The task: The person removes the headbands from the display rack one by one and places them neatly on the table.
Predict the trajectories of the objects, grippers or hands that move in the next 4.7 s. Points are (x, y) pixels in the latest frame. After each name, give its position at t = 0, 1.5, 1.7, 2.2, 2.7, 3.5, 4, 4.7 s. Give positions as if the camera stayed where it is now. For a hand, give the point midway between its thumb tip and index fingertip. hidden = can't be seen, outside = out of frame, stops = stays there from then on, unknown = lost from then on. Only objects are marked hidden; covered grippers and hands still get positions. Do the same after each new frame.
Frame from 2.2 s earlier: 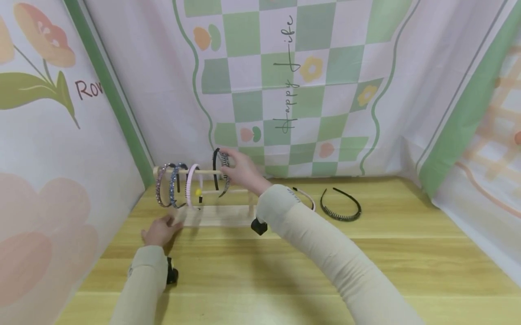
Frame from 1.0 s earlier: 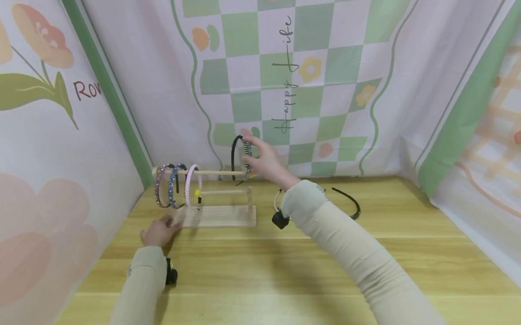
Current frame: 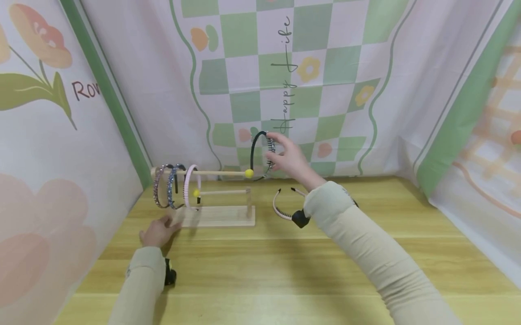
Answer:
black headband with silver rhinestones: (262, 155) (334, 145) (350, 150) (372, 169) (382, 186) (380, 199) (378, 202) (375, 204)
right hand: (277, 143) (355, 134) (370, 140) (394, 160) (405, 181) (397, 206) (389, 219) (386, 194)

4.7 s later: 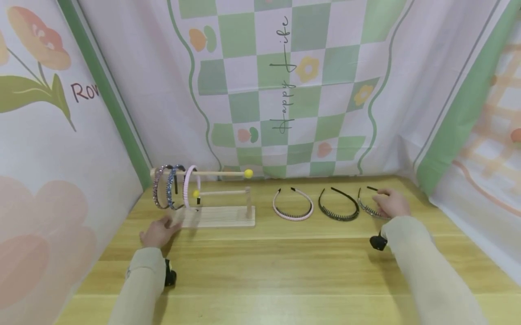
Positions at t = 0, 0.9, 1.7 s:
right hand: (386, 193) (350, 139) (299, 118)

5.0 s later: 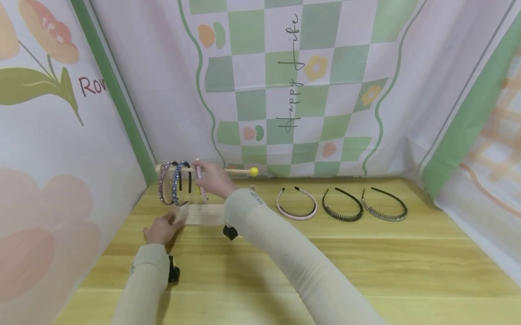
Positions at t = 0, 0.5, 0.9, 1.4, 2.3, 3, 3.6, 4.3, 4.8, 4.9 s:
pink headband with black teeth: (200, 180) (201, 173) (207, 170) (217, 166) (256, 157) (288, 170) (302, 196) (309, 218) (314, 225) (315, 228)
right hand: (204, 173) (207, 163) (212, 159) (226, 152) (271, 145) (306, 160) (320, 185) (328, 212) (336, 225) (338, 230)

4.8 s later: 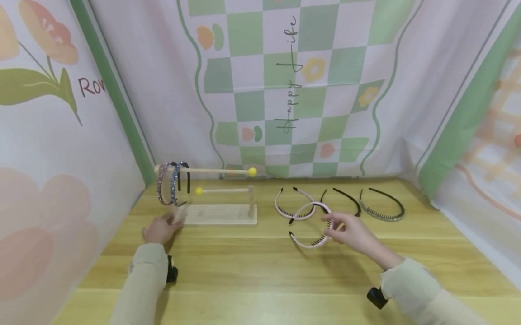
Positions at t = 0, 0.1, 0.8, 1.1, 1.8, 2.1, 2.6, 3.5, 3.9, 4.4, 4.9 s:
pink headband with black teeth: (312, 225) (312, 228) (311, 247) (311, 253) stops
right hand: (333, 225) (335, 230) (329, 263) (323, 272) (319, 263) (314, 243) (294, 207) (243, 166) (219, 156) (200, 154) (187, 164)

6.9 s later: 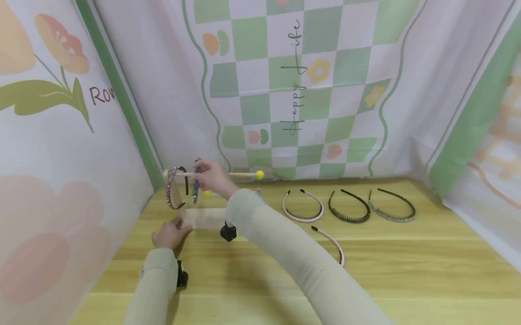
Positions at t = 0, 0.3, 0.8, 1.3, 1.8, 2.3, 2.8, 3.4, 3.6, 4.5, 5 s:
black headband with blue rhinestones: (197, 180) (205, 176) (214, 172) (239, 168) (262, 165) (297, 171) (322, 188) (344, 203) (349, 206) (369, 230) (372, 245)
right hand: (204, 172) (213, 167) (227, 162) (254, 159) (281, 156) (318, 162) (344, 179) (366, 194) (372, 198) (391, 226) (397, 252)

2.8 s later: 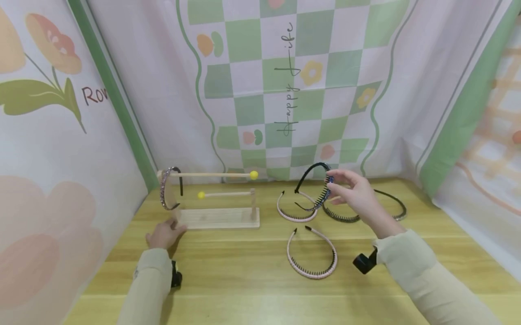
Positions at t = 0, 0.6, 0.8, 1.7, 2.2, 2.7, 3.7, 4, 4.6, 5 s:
black headband with blue rhinestones: (314, 187) (335, 201) (340, 204) (359, 227) (362, 240) (366, 250) (361, 254) stops
right hand: (337, 179) (358, 193) (363, 197) (382, 225) (388, 250) (385, 268) (376, 241) (360, 211) (316, 181) (282, 164)

